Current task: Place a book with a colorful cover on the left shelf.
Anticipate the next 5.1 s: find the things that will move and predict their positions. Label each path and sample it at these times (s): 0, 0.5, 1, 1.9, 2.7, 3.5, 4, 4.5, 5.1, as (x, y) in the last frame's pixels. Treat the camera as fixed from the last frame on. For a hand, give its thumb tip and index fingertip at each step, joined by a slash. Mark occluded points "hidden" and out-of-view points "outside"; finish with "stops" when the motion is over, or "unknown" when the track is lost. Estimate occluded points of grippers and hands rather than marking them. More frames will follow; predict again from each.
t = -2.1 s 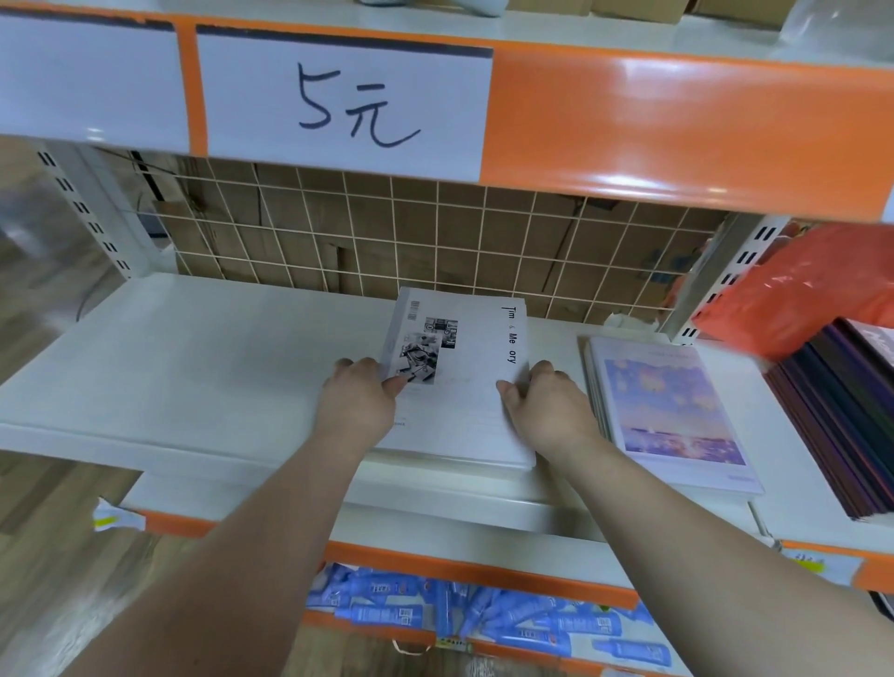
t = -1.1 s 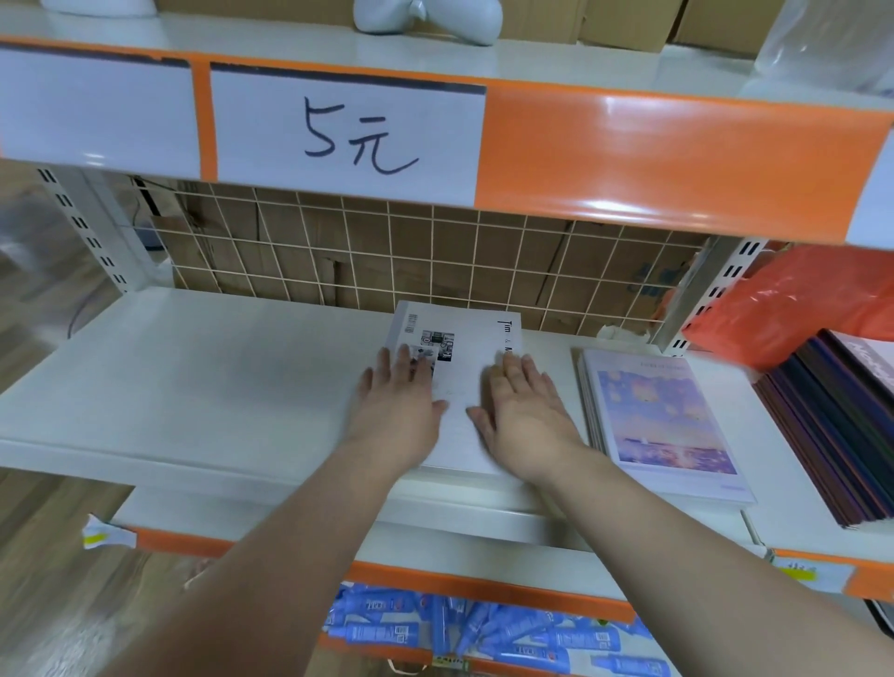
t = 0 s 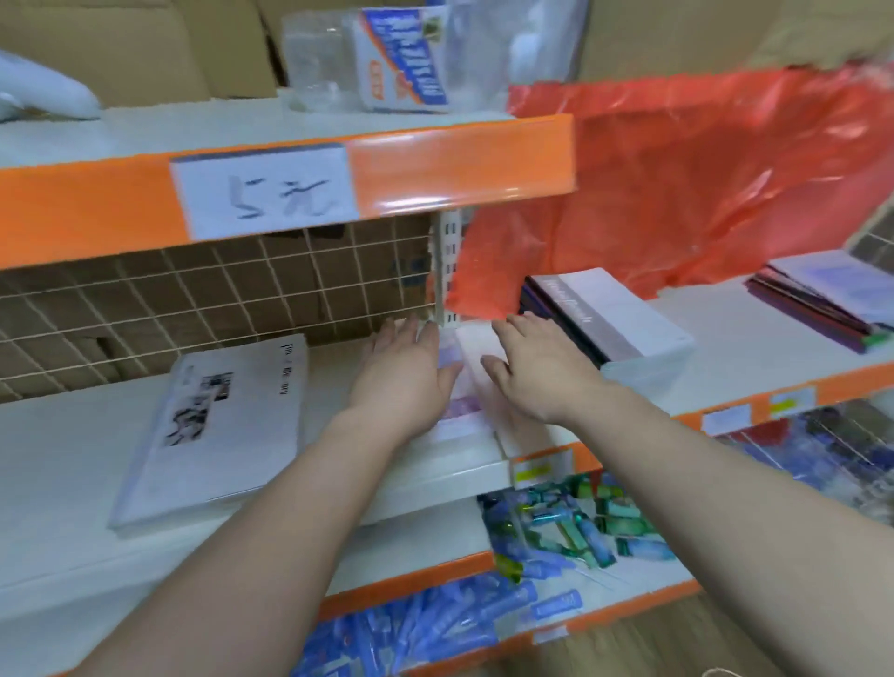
lavender "Want to do" book: (842, 283) (842, 283) (842, 283) (842, 283) (857, 285) (884, 259) (795, 254) (551, 312) (448, 373)
left hand: (455, 360)/(430, 320) (754, 345)/(710, 305) (832, 316)/(793, 287) (880, 292)/(844, 272) (857, 292)/(838, 304) (853, 268)/(871, 265) (768, 261)/(776, 262) (509, 333)/(508, 343) (399, 388)/(392, 405)
right hand: (484, 356)/(499, 330) (763, 343)/(764, 311) (844, 319)/(850, 301) outside/(890, 277) (893, 286)/outside outside (812, 250)/(845, 262) (581, 301)/(606, 305) (477, 363)/(490, 370)

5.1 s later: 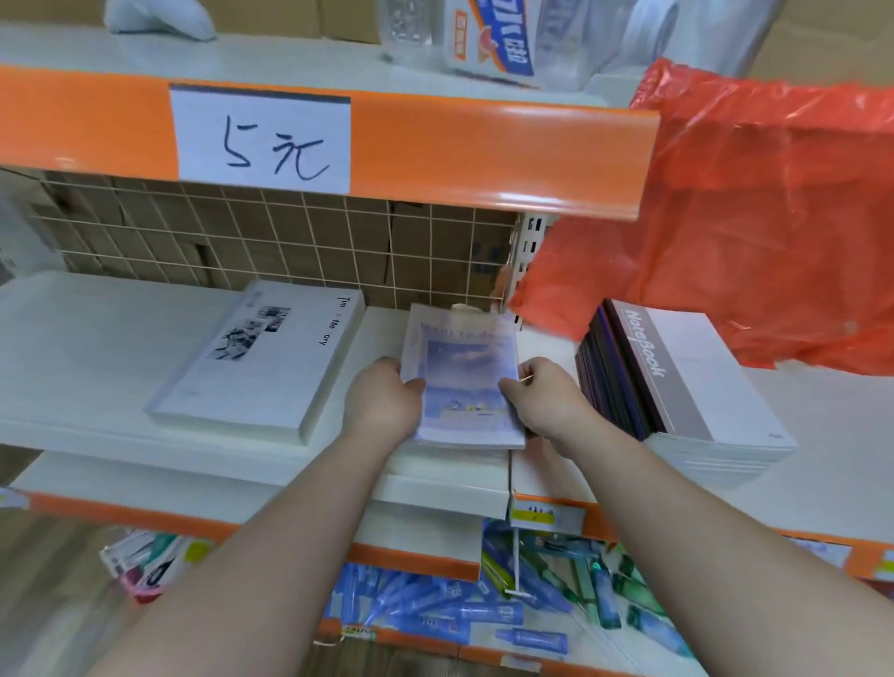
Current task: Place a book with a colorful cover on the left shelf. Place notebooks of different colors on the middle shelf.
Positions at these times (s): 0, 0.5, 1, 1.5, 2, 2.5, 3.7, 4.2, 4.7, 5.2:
left hand: (413, 375)/(397, 390) (417, 380)/(404, 387) (408, 384)/(396, 392) (405, 385)/(393, 398) (472, 390)/(453, 344) (695, 382)/(663, 329) outside outside outside outside
right hand: (502, 376)/(515, 387) (493, 390)/(512, 394) (487, 389)/(509, 389) (484, 393)/(501, 404) (485, 394)/(497, 368) (721, 374)/(730, 340) outside outside outside outside

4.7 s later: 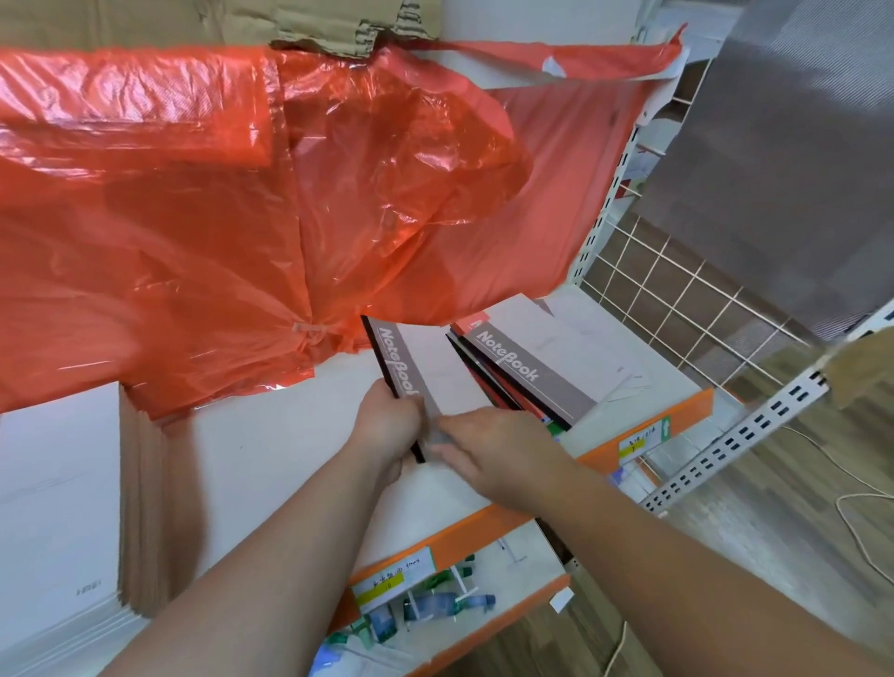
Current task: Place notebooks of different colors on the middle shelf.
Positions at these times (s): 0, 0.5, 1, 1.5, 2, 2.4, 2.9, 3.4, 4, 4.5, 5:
gray-striped notebook: (433, 377) (426, 405) (419, 410) (388, 476) (378, 477) (381, 482) hidden hidden hidden hidden hidden
gray-striped notebook: (542, 356) (527, 346) (522, 349) (406, 391) (407, 414) (402, 418) (350, 383) hidden hidden hidden hidden
pink-striped notebook: hidden hidden hidden (530, 350) (526, 346) (522, 348) (408, 398) (398, 413) hidden hidden hidden
blue-striped notebook: hidden hidden hidden hidden hidden hidden (529, 356) (525, 350) (384, 403) (372, 368) (384, 386)
left hand: (417, 405)/(437, 385) (398, 414)/(417, 398) (388, 420)/(405, 403) (391, 409)/(401, 402) (377, 423)/(394, 402) (374, 426)/(391, 405) (380, 396)/(397, 402) (376, 426)/(387, 408) (376, 412)/(384, 408) (348, 396)/(346, 373) (349, 400)/(343, 377)
right hand: (438, 435)/(441, 423) (547, 405)/(541, 392) (531, 414)/(530, 404) (406, 428)/(409, 431) (535, 411)/(531, 391) (534, 414)/(530, 396) (407, 445)/(402, 425) (512, 405)/(528, 388) (379, 454)/(386, 446) (427, 382)/(417, 366) (421, 392)/(421, 368)

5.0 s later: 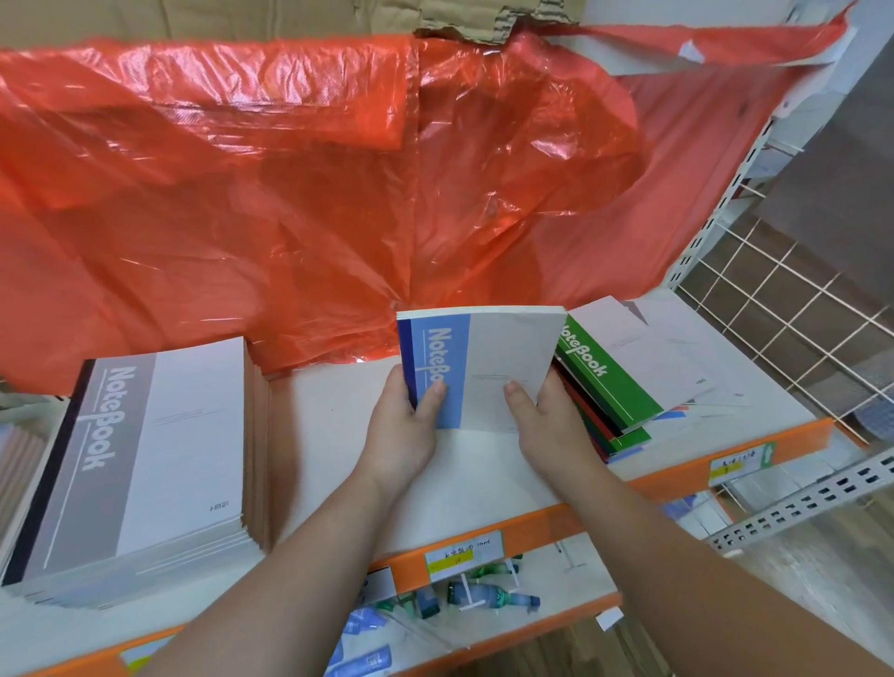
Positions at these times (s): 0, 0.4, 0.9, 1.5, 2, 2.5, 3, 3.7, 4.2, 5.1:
blue-striped notebook: (478, 368) (474, 350) (229, 413) (114, 448) (138, 446) (154, 443) stops
green-striped notebook: (624, 357) (624, 357) (624, 357) (624, 357) (624, 357) (624, 357) (624, 357) (624, 357) (607, 356) (499, 404)
left hand: (438, 379)/(433, 357) (430, 369)/(425, 351) (182, 398)/(166, 397) (89, 422)/(63, 449) (102, 427)/(70, 442) (166, 382)/(141, 370) (471, 409)/(438, 372) (534, 402)/(503, 363) (523, 411)/(496, 373) (466, 404)/(470, 386)
right hand: (508, 380)/(509, 357) (507, 381)/(504, 354) (312, 391)/(303, 367) (207, 410)/(229, 411) (224, 416)/(247, 411) (265, 395)/(285, 411) (495, 412)/(513, 381) (578, 400)/(593, 369) (596, 412)/(588, 393) (601, 411)/(601, 394)

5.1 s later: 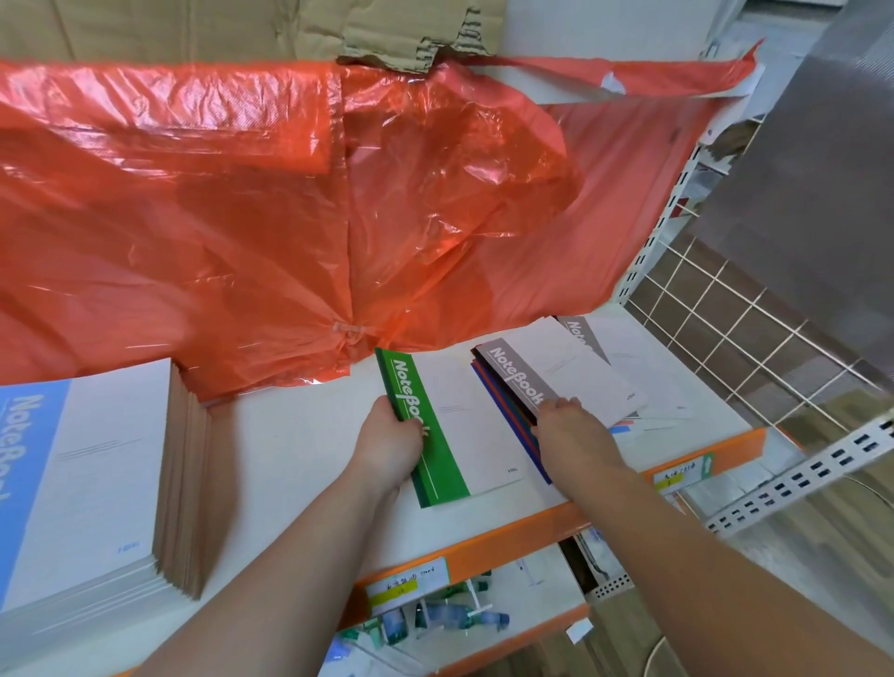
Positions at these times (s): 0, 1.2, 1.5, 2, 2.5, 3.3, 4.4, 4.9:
green-striped notebook: (450, 422) (410, 491) (408, 492) (401, 497) (402, 496) hidden hidden hidden
gray-striped notebook: (559, 370) (441, 421) (438, 497) (439, 499) (440, 498) hidden hidden hidden
pink-striped notebook: hidden (544, 374) (432, 400) (436, 419) (435, 418) hidden hidden hidden
pink-striped notebook: hidden hidden (556, 385) (554, 378) (536, 379) (418, 371) (256, 366) (47, 463)
left hand: (412, 424)/(418, 405) (406, 418)/(410, 402) (410, 406)/(407, 399) (399, 415)/(398, 402) (399, 415)/(397, 401) (376, 390)/(371, 364) (201, 376)/(170, 360) outside
right hand: (549, 426)/(549, 408) (526, 420)/(518, 402) (433, 428)/(432, 431) (533, 433)/(538, 417) (529, 423)/(521, 402) (456, 382)/(453, 361) (329, 372)/(325, 343) (123, 445)/(135, 451)

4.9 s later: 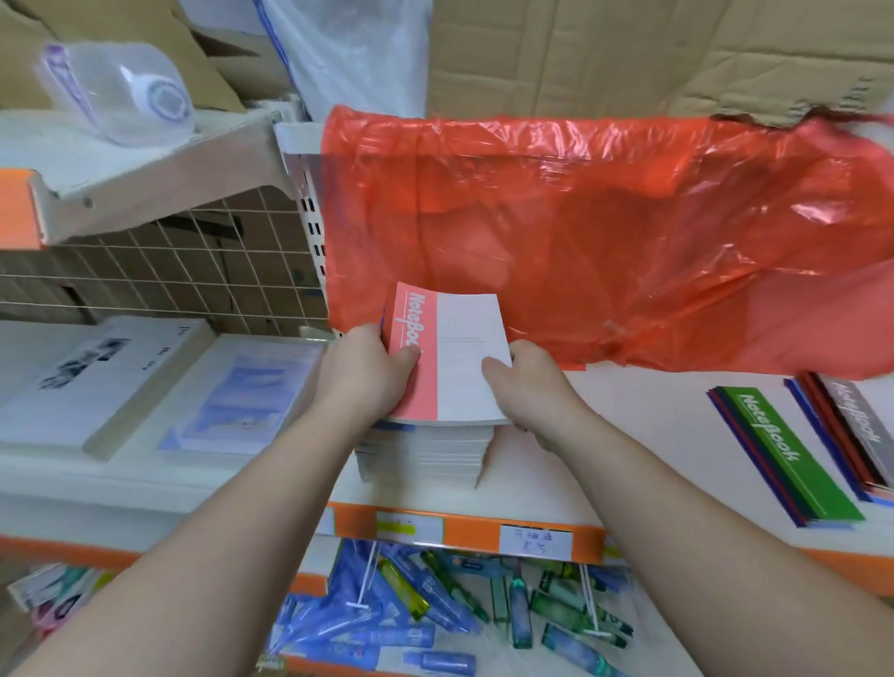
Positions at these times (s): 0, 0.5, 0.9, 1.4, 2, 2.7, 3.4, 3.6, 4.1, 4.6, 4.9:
pink-striped notebook: (450, 356) (430, 366) (431, 369) (432, 369) (410, 369) (410, 369) hidden hidden hidden hidden hidden
gray-striped notebook: (869, 419) (869, 419) (869, 419) (869, 419) (869, 419) (869, 419) outside outside (794, 433) (771, 427) (693, 418)
left hand: (412, 340)/(387, 353) (400, 354)/(374, 359) (401, 356)/(375, 357) (400, 357)/(372, 361) (628, 424)/(607, 376) (735, 456)/(705, 420) (770, 452)/(744, 419) (776, 449)/(752, 422) (747, 417)/(735, 436) (747, 404)/(726, 434) (679, 402)/(674, 394)
right hand: (489, 359)/(481, 368) (469, 365)/(476, 374) (470, 365)/(480, 374) (466, 371)/(475, 385) (637, 431)/(650, 398) (760, 463)/(771, 436) (851, 467)/(870, 475) outside/(888, 472) (768, 461)/(797, 466) (771, 462)/(763, 440) (751, 468)/(777, 444)

